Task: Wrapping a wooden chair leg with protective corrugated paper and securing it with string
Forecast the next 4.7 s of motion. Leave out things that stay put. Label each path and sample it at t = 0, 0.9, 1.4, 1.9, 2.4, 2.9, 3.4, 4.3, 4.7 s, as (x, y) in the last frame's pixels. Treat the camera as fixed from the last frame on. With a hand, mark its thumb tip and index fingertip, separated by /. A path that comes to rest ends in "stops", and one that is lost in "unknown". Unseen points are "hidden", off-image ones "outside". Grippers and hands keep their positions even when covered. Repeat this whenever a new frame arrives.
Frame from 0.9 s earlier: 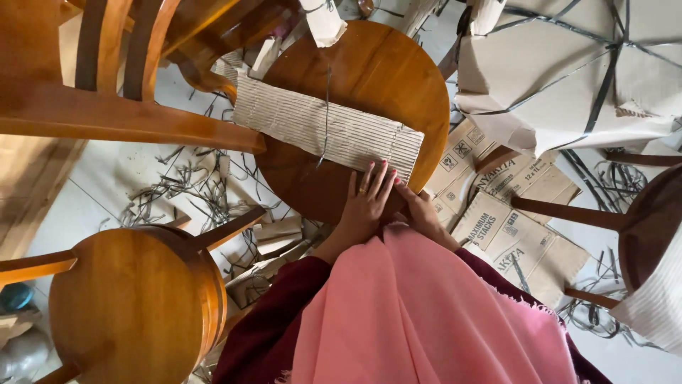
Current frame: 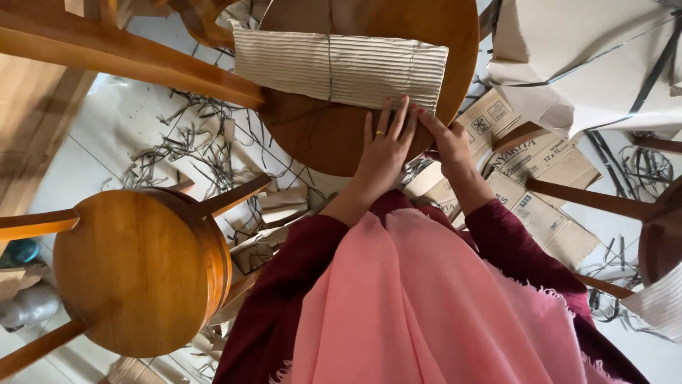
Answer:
wooden chair with round seat and carved backrest: (346, 69) (366, 78) (353, 76) (352, 90) (351, 64) (350, 71) (372, 102) (375, 112) (375, 112)
corrugated paper strip: (339, 69) (339, 69) (339, 69) (339, 69) (339, 69) (339, 69) (339, 69) (339, 69) (387, 126)
left hand: (393, 163)/(415, 112) (368, 158)/(363, 134) (319, 139)/(304, 147) (312, 139)/(302, 158) (295, 97)/(283, 124) (294, 102)/(284, 127) (350, 172)/(337, 184) (350, 183)/(334, 157) (363, 171)/(361, 168)
right hand: (419, 108)/(423, 122) (453, 112)/(458, 131) (436, 114)/(442, 134) (436, 135)/(439, 155) (412, 105)/(416, 127) (422, 96)/(423, 117) (467, 135)/(473, 149) (369, 156)/(379, 138) (384, 148)/(390, 141)

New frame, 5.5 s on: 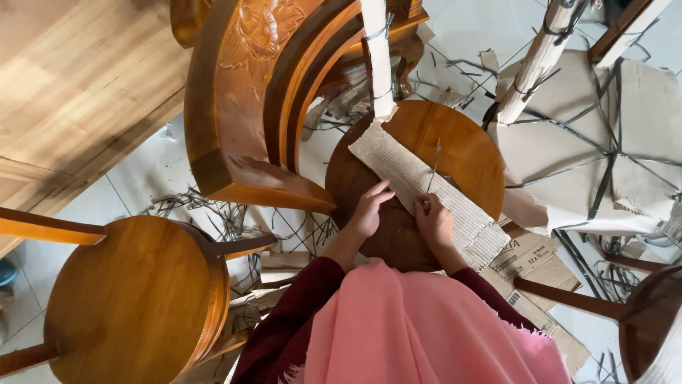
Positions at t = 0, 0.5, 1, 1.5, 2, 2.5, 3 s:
corrugated paper strip: (426, 194) (404, 121) (411, 121) (340, 135) (425, 81) (312, 183) (305, 193)
black plastic string: (433, 174) (431, 176) (403, 236) (411, 168) (344, 218) stops
left hand: (395, 189)/(390, 177) (407, 181)/(397, 147) (400, 214)/(395, 175) (371, 195)/(377, 179) (339, 229)/(334, 210) (320, 218)/(280, 218) (307, 214)/(278, 211)
right hand: (415, 204)/(420, 198) (405, 198)/(419, 184) (419, 170)/(410, 169) (375, 169)/(382, 152) (407, 170)/(399, 166) (349, 194)/(342, 196) (316, 216)/(312, 200)

